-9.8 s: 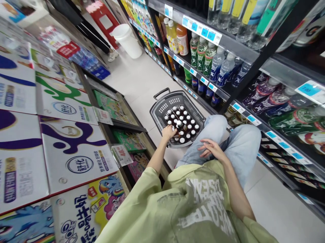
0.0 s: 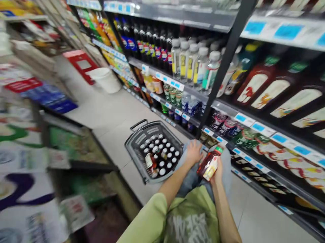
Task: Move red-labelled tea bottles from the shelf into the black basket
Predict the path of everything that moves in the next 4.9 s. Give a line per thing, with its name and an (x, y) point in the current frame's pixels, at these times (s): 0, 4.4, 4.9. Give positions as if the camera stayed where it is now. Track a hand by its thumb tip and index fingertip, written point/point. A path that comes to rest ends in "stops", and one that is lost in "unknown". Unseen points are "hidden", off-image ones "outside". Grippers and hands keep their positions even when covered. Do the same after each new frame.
left hand: (203, 153)/(202, 144) (207, 172)/(204, 155) (207, 172)/(204, 155)

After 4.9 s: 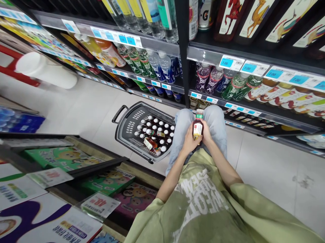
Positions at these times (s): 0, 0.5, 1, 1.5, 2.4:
red-labelled tea bottle with green neck band: (198, 128) (198, 128) (198, 128) (198, 132) (150, 136)
left hand: (201, 136)/(194, 122) (201, 136)/(194, 122) (201, 136)/(194, 121) (198, 133)/(192, 122) (156, 129)/(149, 130)
right hand: (201, 119)/(198, 122) (201, 119)/(198, 122) (201, 119)/(198, 121) (199, 121)/(196, 123) (192, 126)/(191, 127)

